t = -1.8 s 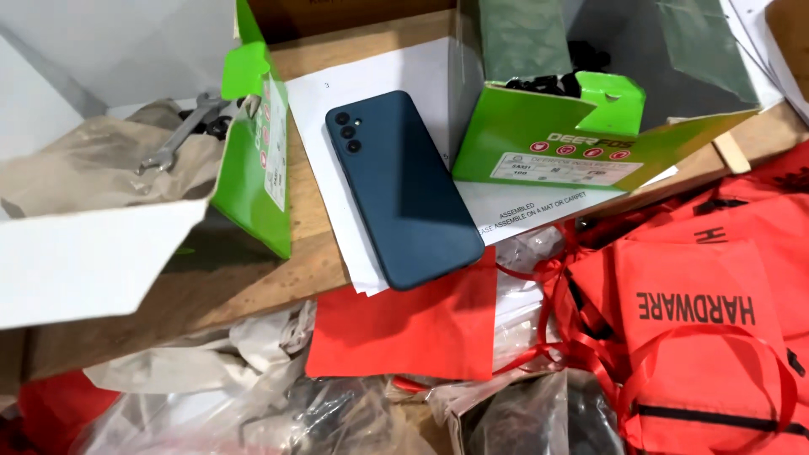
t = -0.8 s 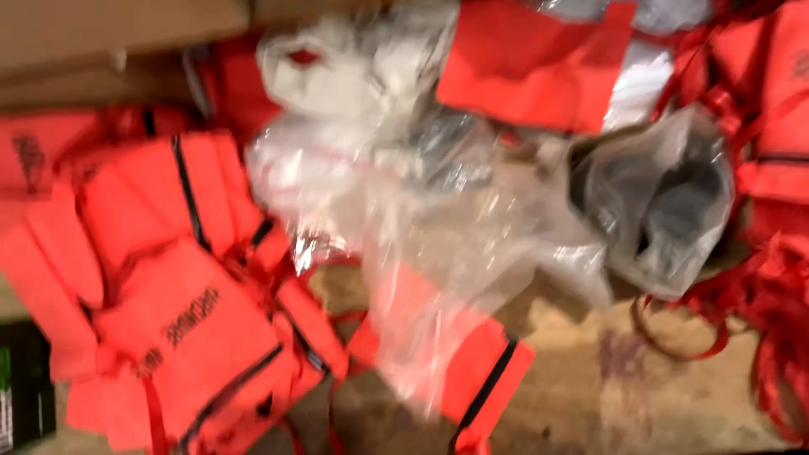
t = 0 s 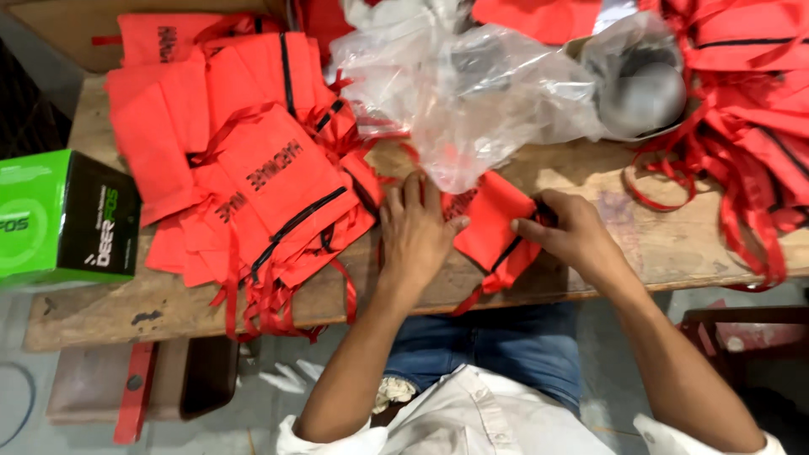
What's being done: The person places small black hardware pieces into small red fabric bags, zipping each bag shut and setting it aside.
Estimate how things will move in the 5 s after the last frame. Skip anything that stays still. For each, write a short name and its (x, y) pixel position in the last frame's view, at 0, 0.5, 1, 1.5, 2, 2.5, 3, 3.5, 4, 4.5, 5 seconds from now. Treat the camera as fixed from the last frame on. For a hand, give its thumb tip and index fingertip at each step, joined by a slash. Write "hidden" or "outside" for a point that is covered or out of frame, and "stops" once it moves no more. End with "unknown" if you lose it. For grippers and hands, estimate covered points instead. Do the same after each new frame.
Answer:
red fabric HARDWARE zip bag: (490, 222) (525, 260) (519, 284) (530, 284) (757, 17) hidden hidden hidden hidden hidden hidden
red fabric HARDWARE zip bag: (284, 183) (284, 183) (284, 183) (284, 183) (284, 183) (275, 157) (282, 243) (457, 258) (548, 213) (508, 220) (452, 254)
left hand: (465, 219)/(434, 181) (490, 268)/(485, 242) (479, 285)/(490, 276) (484, 299)/(487, 289) (476, 320)/(479, 300) (333, 232)/(302, 192) (329, 271)/(329, 252) (461, 355)/(476, 315) outside outside (366, 446)/(368, 417)
right hand: (517, 226)/(534, 213) (584, 249)/(585, 228) (582, 262)/(578, 244) (591, 266)/(590, 250) outside unknown

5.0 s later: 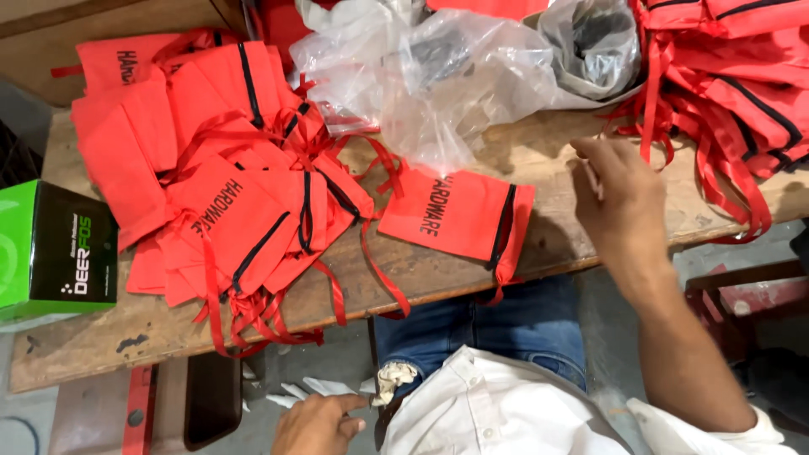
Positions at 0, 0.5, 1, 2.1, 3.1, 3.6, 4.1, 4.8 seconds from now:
handful of small black screws: hidden hidden hidden (468, 237) (467, 256) (460, 252) stops
left hand: (359, 424)/(361, 397) (393, 417)/(395, 391) (412, 424)/(412, 391) (433, 240)/(470, 216) (445, 243)/(456, 208) (426, 240)/(447, 203) (410, 238)/(447, 203) (415, 239)/(452, 207)
right hand: (577, 165)/(578, 142) (532, 80)/(537, 67) (550, 70)/(553, 51) (466, 247)/(451, 230) (547, 203)/(511, 201) (524, 223)/(500, 210) (525, 230)/(499, 218) (528, 205)/(510, 193)

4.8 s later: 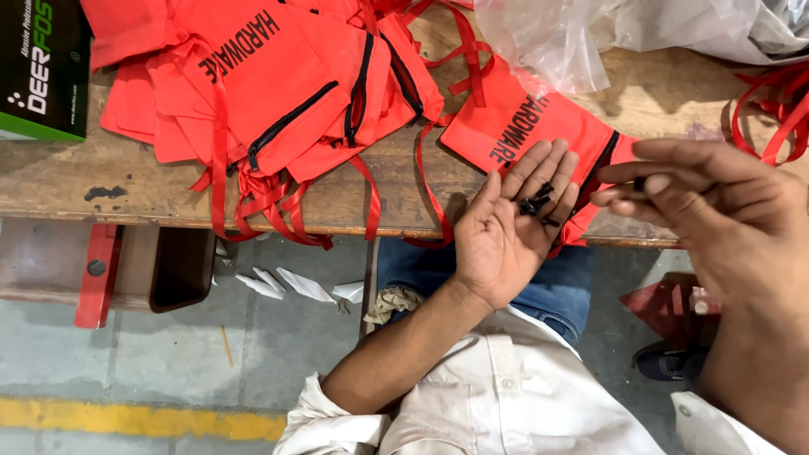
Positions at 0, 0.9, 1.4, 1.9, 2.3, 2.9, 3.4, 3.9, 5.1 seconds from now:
red fabric HARDWARE zip bag: (533, 129) (533, 129) (533, 129) (533, 129) (533, 129) (533, 129) (524, 139) (537, 144) (522, 164)
handful of small black screws: (537, 205) (547, 213) (538, 209) (534, 211) (532, 208) (597, 189) (616, 191) (567, 158) hidden
left hand: (491, 168)/(548, 142) (502, 172)/(556, 145) (496, 172)/(549, 142) (493, 166)/(549, 138) (500, 168)/(550, 140) (570, 140)/(549, 124) (538, 165)/(524, 161) (565, 171)/(551, 163) (573, 175)/(559, 169)
right hand: (662, 172)/(640, 149) (564, 248)/(584, 175) (585, 240)/(570, 214) (574, 246)/(556, 220) (596, 225)/(618, 180) (653, 159)/(600, 153) (673, 140)/(586, 155) (611, 101)/(546, 119) (628, 47)/(552, 129)

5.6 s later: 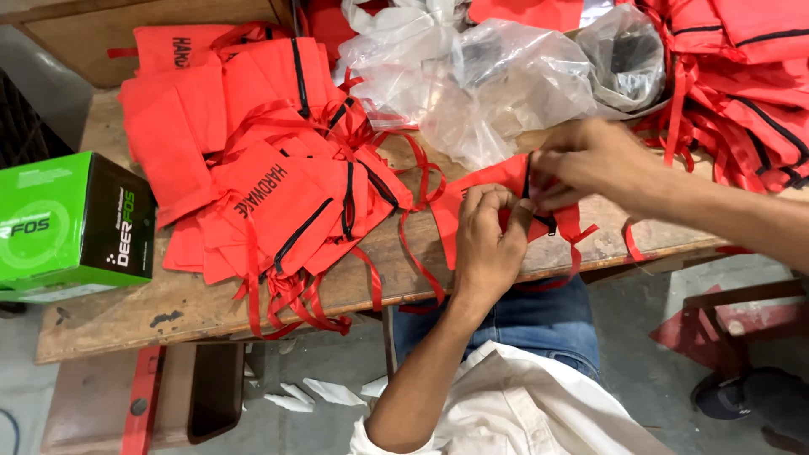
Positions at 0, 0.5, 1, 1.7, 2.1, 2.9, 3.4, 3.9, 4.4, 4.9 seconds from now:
red fabric HARDWARE zip bag: (499, 205) (495, 186) (507, 176) (520, 179) (513, 175) (513, 176) (490, 184) (496, 192) (493, 191) (511, 197)
clear plastic bag of hardware: (503, 82) (480, 42) (458, 29) (475, 37) (479, 50) (507, 40) stops
left hand: (527, 202)/(515, 208) (536, 208)/(526, 206) (543, 205)/(531, 204) (549, 209)/(538, 209) (539, 203)/(529, 203) (528, 194)/(522, 190) (517, 223)/(523, 184) (503, 238)/(530, 209) (501, 245)/(516, 213) (520, 283)/(527, 271)
right hand: (534, 156)/(528, 164) (501, 76)/(490, 52) (456, 54)/(457, 17) (462, 68)/(459, 37) (492, 60)/(490, 40) (575, 168)/(568, 142) (546, 249)/(531, 217) (545, 273)/(525, 244) (543, 256)/(544, 251) (584, 194)/(587, 196)

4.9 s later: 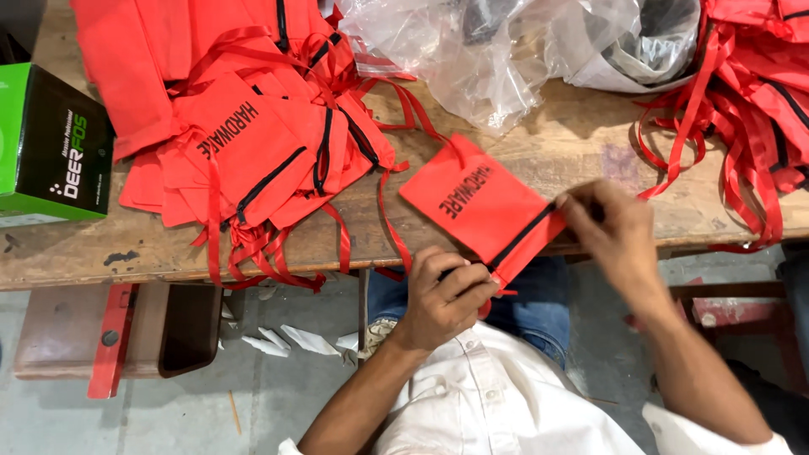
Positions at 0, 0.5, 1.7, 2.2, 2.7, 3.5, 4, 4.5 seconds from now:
red fabric HARDWARE zip bag: (483, 209) (477, 237) hidden hidden hidden hidden hidden hidden
red fabric HARDWARE zip bag: (240, 147) (240, 147) (172, 146) (212, 147) (432, 165) (441, 179) (445, 186) (453, 184)
clear plastic bag of hardware: (493, 53) (493, 53) (493, 53) (493, 53) (493, 53) (460, 11) (461, 69) (461, 69)
small black hex key: hidden hidden hidden hidden hidden hidden (567, 48) (553, 203)
left hand: (488, 294)/(495, 283) (495, 308)/(490, 306) (310, 172)/(272, 138) (261, 174)/(246, 164) (481, 208)/(487, 191) (480, 215)/(473, 210) (474, 213)/(461, 211) (482, 213)/(471, 210)
right hand: (564, 200)/(567, 201) (534, 266)/(513, 228) unknown

